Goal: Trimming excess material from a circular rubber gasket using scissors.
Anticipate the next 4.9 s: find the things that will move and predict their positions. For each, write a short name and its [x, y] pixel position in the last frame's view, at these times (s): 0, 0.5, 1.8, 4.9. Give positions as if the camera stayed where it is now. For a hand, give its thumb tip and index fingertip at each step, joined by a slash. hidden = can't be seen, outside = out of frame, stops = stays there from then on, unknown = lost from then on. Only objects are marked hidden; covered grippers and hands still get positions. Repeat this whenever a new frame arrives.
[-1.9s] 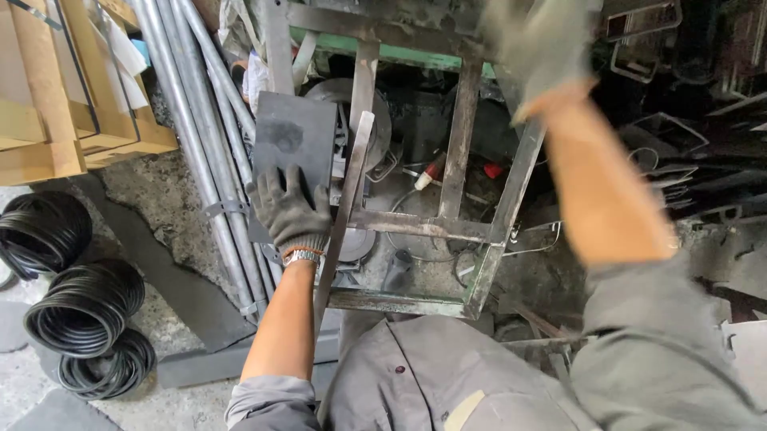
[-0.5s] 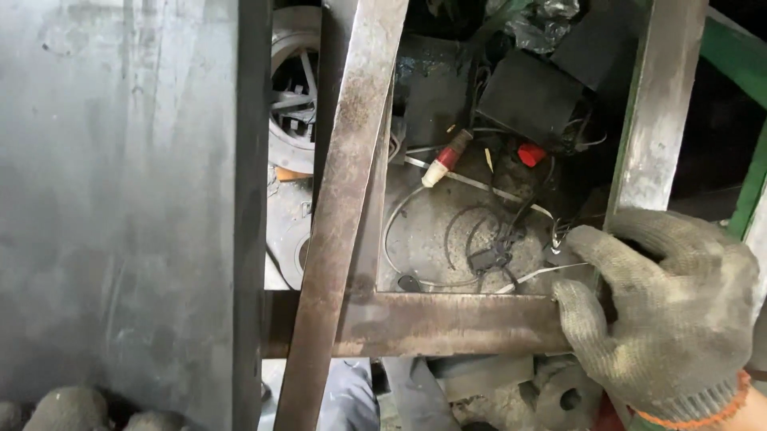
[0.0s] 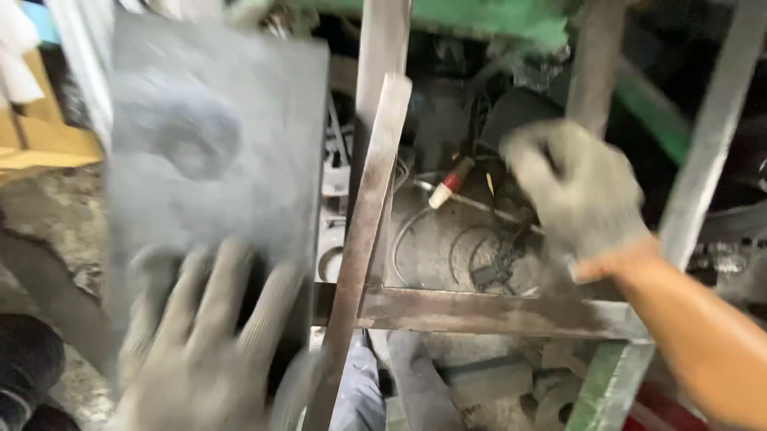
embossed metal plate: hidden outside outside [617, 269]
round black rubber gasket: hidden hidden outside [518, 311]
left hand: [322, 336]/[283, 269] [358, 190]/[329, 82] [356, 197]/[324, 81] [489, 321]/[456, 304]
right hand: [515, 150]/[522, 136] outside outside [672, 143]/[665, 119]

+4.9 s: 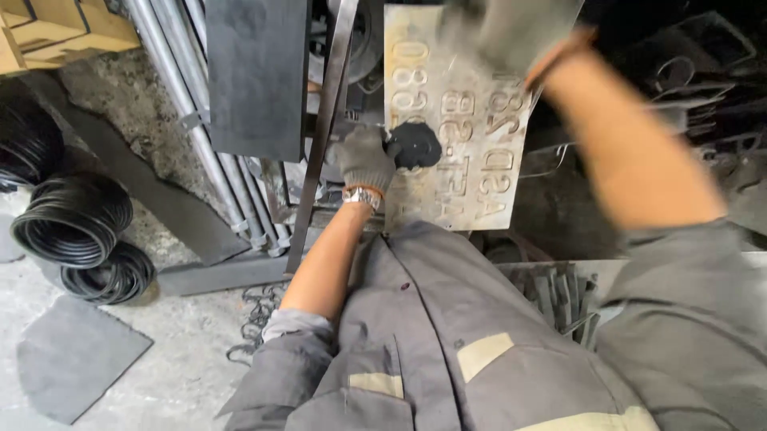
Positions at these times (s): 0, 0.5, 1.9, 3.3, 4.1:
left hand: [399, 149]/[382, 139] [403, 152]/[389, 151] [407, 133]/[421, 112] [410, 128]/[408, 124] [408, 142]/[425, 133]
right hand: [443, 43]/[456, 32] [433, 132]/[440, 131] [437, 126]/[442, 125] [442, 123]/[446, 123] [465, 113]/[463, 112]

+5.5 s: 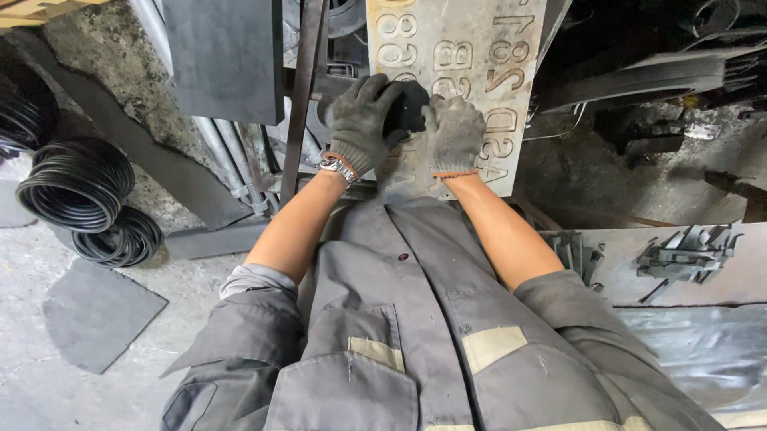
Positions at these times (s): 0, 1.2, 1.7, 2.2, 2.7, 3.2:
embossed metal plate: [453, 78] [453, 78] [453, 78] [453, 78] [453, 78] [429, 40]
round black rubber gasket: [406, 108] [381, 98] [366, 136] [391, 189] [366, 225] [348, 222]
left hand: [403, 135]/[398, 84] [392, 108]/[379, 108] [345, 137]/[347, 120] [368, 187]/[374, 179] [357, 226]/[359, 219] [342, 224]/[351, 212]
right hand: [422, 110]/[434, 104] [423, 109]/[436, 103] [417, 130]/[404, 134] [406, 199]/[412, 195] [390, 248]/[395, 249] [507, 184]/[491, 184]

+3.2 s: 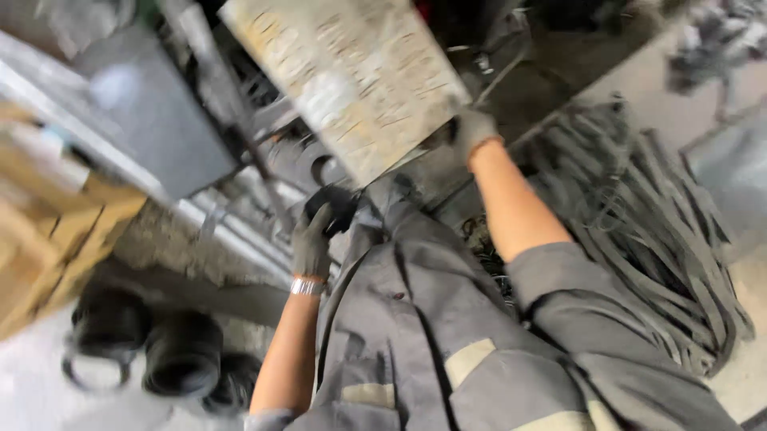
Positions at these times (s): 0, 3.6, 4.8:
embossed metal plate: [348, 69] outside hidden
round black rubber gasket: [332, 210] hidden [433, 161]
right hand: [454, 99]/[447, 113] outside [479, 209]/[474, 220]

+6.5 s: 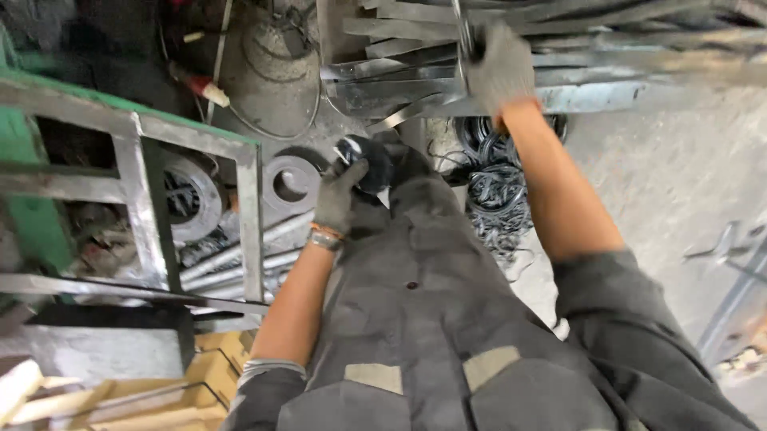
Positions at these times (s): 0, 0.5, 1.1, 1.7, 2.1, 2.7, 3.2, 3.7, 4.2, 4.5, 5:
round black rubber gasket: [364, 164] [468, 185] [576, 256] [620, 287] [611, 285] [599, 285] [593, 284] [587, 278] [584, 281] [586, 287] [577, 285]
large metal scissors: [465, 42] [483, 251] [533, 290] [575, 301] [564, 298] [549, 301] [541, 299] [540, 298] [540, 298] [543, 297] [548, 300]
left hand: [362, 164]/[365, 159] [463, 189]/[461, 182] [577, 264]/[569, 252] [619, 297]/[617, 278] [612, 294]/[608, 274] [596, 297]/[588, 276] [594, 287]/[569, 287] [591, 281]/[569, 279] [593, 282]/[570, 283] [596, 292]/[585, 282] [587, 294]/[576, 279]
right hand: [464, 56]/[482, 49] [472, 274]/[471, 267] [514, 308]/[512, 297] [553, 327]/[548, 319] [544, 326]/[539, 319] [527, 326]/[525, 323] [518, 323]/[519, 321] [517, 320]/[515, 325] [521, 323]/[517, 322] [522, 321]/[519, 320] [528, 323]/[524, 320]

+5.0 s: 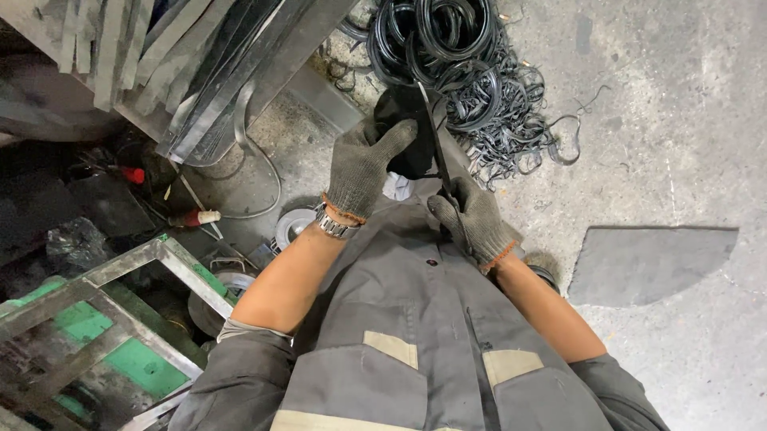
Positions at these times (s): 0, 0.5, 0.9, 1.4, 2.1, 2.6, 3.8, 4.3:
round black rubber gasket: [405, 129] [405, 124] [443, 167] [474, 139] [475, 96] [547, 83] [559, 68] [563, 100]
large metal scissors: [441, 162] [465, 173] [522, 99] [571, 104] [485, 192] [517, 159] [537, 112] [530, 135]
left hand: [412, 129]/[409, 123] [409, 125]/[411, 95] [440, 167]/[460, 110] [472, 165]/[463, 154] [475, 93]/[476, 90] [549, 74]/[543, 74] [556, 70]/[558, 65] [558, 100]/[562, 94]
right hand: [431, 200]/[445, 199] [457, 209]/[464, 205] [471, 157]/[468, 149] [510, 141]/[516, 141] [471, 223]/[468, 215] [510, 191]/[505, 191] [519, 120]/[515, 125] [512, 137]/[511, 146]

